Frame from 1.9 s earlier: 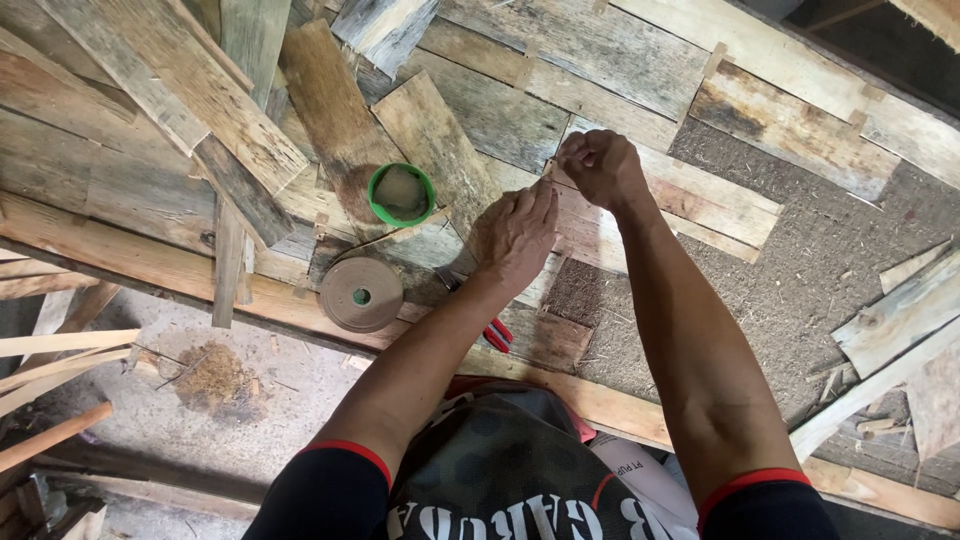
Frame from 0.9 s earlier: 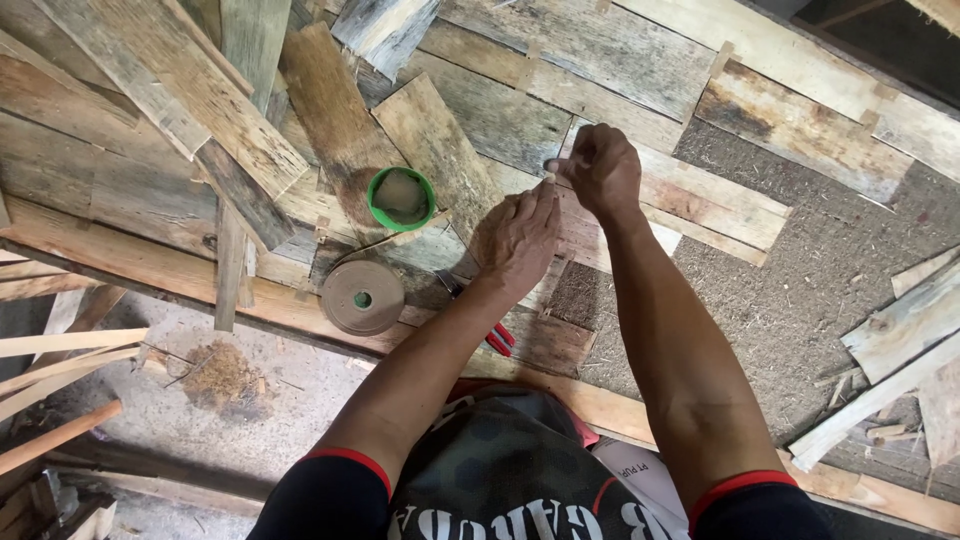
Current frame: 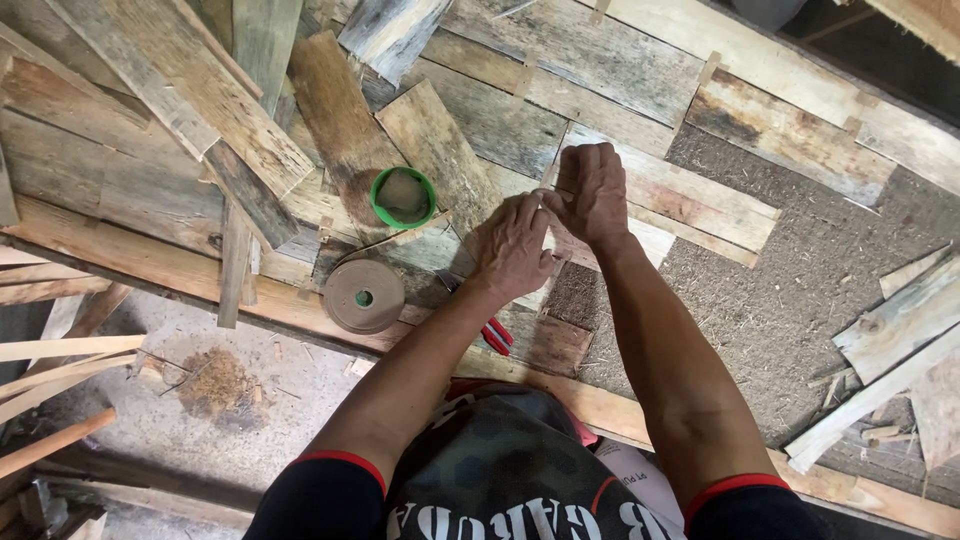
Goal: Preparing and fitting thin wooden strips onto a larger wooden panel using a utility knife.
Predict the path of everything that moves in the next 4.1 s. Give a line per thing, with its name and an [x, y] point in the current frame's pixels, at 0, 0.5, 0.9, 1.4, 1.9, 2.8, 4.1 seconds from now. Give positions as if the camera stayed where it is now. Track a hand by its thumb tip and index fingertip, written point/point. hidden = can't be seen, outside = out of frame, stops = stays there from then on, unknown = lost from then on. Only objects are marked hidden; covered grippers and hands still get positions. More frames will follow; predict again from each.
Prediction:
red utility knife: [492, 332] [492, 332] [492, 332] [457, 296] [461, 288] [415, 314] [388, 303]
small piece of brown paper tape: [543, 192] [533, 174] stops
left hand: [545, 254]/[534, 214] [453, 332]/[455, 324] [333, 329]/[346, 329] [369, 274]/[362, 266] [413, 234]/[417, 228] [348, 275]/[358, 261] [345, 281]/[355, 250]
right hand: [539, 195]/[570, 154] [585, 243]/[585, 247] [497, 312]/[489, 304] [456, 298]/[471, 286] [469, 309]/[493, 298] [443, 323]/[442, 311] [426, 313]/[412, 286]

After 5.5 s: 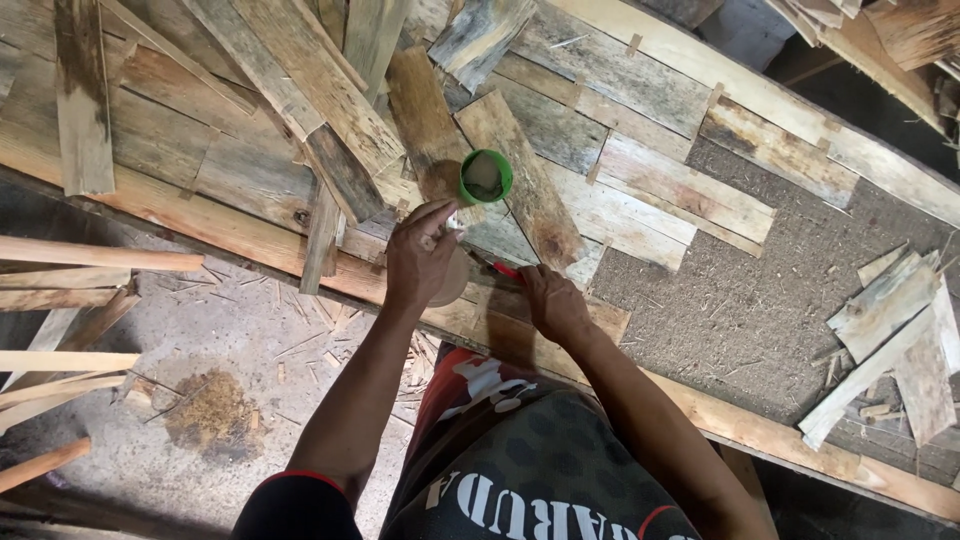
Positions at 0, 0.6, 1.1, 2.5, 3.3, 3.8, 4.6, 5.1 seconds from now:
red utility knife: [504, 270] [519, 269] [534, 267] stops
small piece of brown paper tape: [453, 222] [470, 234] [460, 235] [455, 254] [450, 230] [482, 230] [476, 236] [481, 265]
left hand: [460, 232]/[457, 202] [465, 255]/[463, 223] [450, 263]/[451, 225] [452, 258]/[445, 234] [449, 228]/[446, 222] [452, 231]/[448, 225] [476, 246]/[462, 217] [468, 265]/[488, 234]
right hand: [527, 285]/[527, 268] [483, 242]/[475, 215] [453, 240]/[452, 221] [496, 229]/[494, 230] [508, 228]/[508, 227] [509, 233]/[498, 229] [489, 233]/[488, 245] [499, 254]/[489, 253]

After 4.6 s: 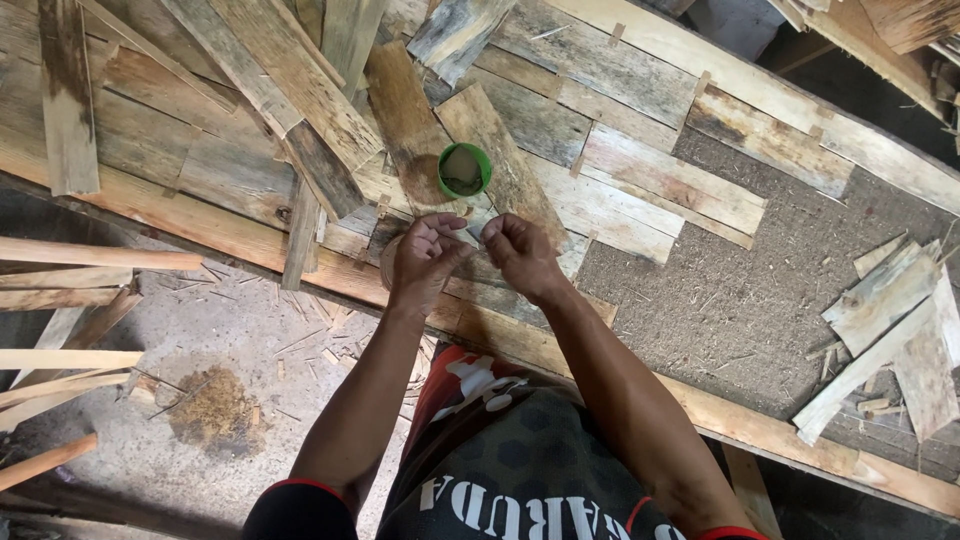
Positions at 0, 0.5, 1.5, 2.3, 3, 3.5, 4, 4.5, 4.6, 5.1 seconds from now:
red utility knife: [529, 267] [529, 267] [529, 267] [529, 267] [529, 267] [529, 267] [525, 274] [536, 286] [536, 285] [576, 295]
small piece of brown paper tape: [470, 237] [475, 265] [561, 310] hidden hidden hidden hidden hidden hidden hidden
left hand: [469, 247]/[456, 218] [460, 266]/[481, 235] [559, 322]/[559, 309] [460, 333]/[462, 330] [428, 320]/[427, 319] [446, 342]/[429, 329] [414, 402]/[421, 405] [421, 404]/[422, 392] [421, 408]/[420, 396] [446, 353]/[441, 350]
right hand: [482, 234]/[482, 246] [492, 254]/[483, 254] [569, 303]/[564, 316] [562, 322]/[560, 332] [556, 332]/[554, 337] [550, 299]/[541, 292] [538, 296]/[530, 288] [547, 298]/[545, 292] [551, 298]/[551, 298] [568, 299]/[565, 300]

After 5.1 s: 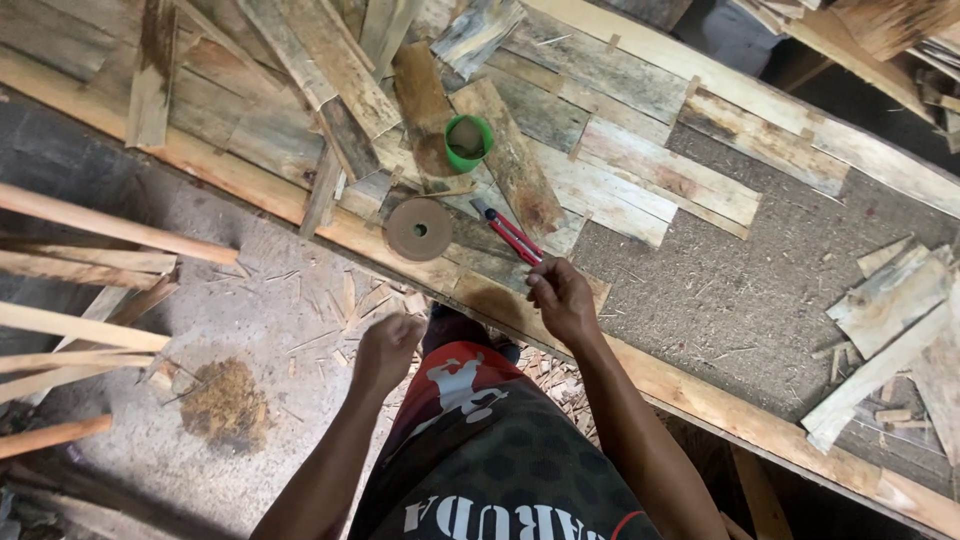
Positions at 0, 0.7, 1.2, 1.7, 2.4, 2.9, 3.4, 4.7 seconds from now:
red utility knife: [511, 237] [554, 270] stops
small piece of brown paper tape: hidden [471, 232] [478, 182] [479, 175] [470, 176] [472, 177] [482, 171] [485, 165]
left hand: [421, 328]/[419, 327] [469, 224]/[470, 224] [470, 181]/[470, 174] [468, 169]/[468, 160] [465, 178]/[465, 167] [467, 177]/[467, 166] [481, 168]/[460, 150] [476, 163]/[468, 131]
right hand: [537, 276]/[535, 278] [470, 238]/[475, 226] [486, 183]/[480, 191] [498, 177]/[488, 175] [478, 180]/[478, 171] [479, 178]/[480, 191] [489, 173]/[491, 187] [501, 167]/[526, 157]

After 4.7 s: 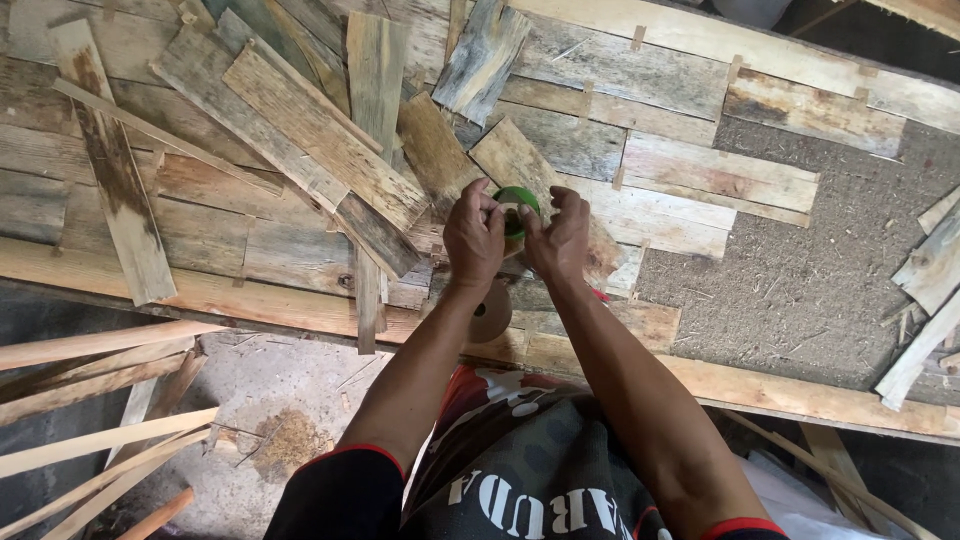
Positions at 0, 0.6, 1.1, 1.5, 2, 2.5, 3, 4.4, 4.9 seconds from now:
small piece of brown paper tape: [510, 210] [513, 213] [551, 221] [615, 210] [653, 130] [632, 141] [630, 140] [629, 141] [631, 148]
left hand: [499, 209]/[485, 179] [504, 213]/[492, 189] [547, 221]/[527, 198] [606, 216]/[588, 197] [615, 210]/[623, 181] [618, 197]/[622, 173] [618, 198]/[624, 164] [631, 202]/[621, 165] [610, 194]/[615, 170]
right hand: [527, 209]/[552, 192] [519, 207]/[548, 204] [564, 219]/[566, 213] [622, 207]/[619, 208] [653, 133]/[660, 141] [632, 137]/[633, 141] [626, 141]/[631, 144] [625, 127]/[647, 131] [622, 149]/[647, 130]

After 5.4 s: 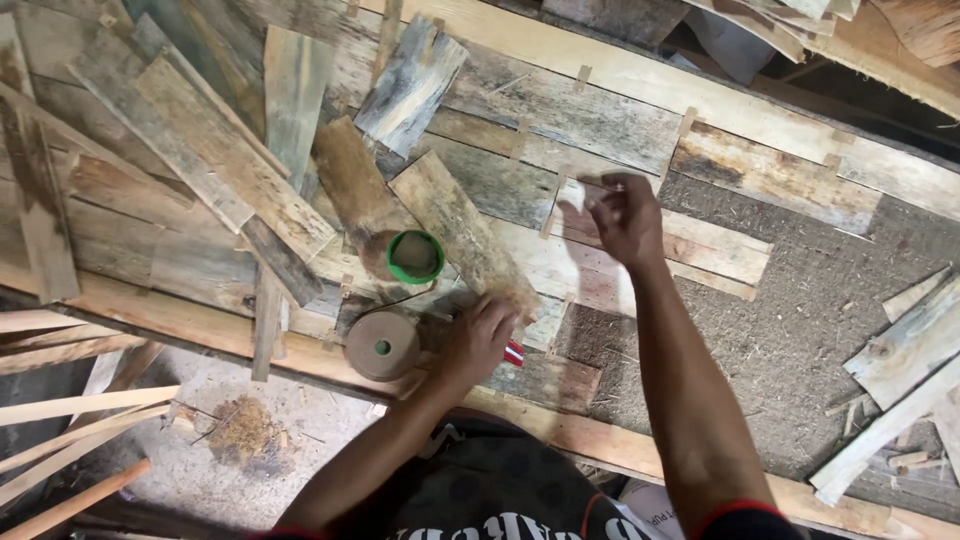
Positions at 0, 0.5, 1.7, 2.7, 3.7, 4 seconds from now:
red utility knife: [510, 353] [510, 353] [510, 353] [460, 340] [567, 360] [621, 380]
green plastic cup: [414, 256] [414, 256] [409, 245] [308, 182] [317, 173] [305, 178]
tan wooden strip with dark stained end: [466, 240] [464, 240] [696, 365] [701, 393] stops
left hand: [512, 316]/[509, 315] [382, 452]/[385, 450] [435, 277]/[380, 200] [346, 204]/[246, 126] [362, 205]/[290, 134] [372, 255]/[322, 208]
right hand: [590, 199]/[601, 175] [507, 321]/[544, 288] [659, 405]/[664, 397] [474, 351]/[483, 327] [552, 380]/[569, 375] [597, 394]/[618, 398]

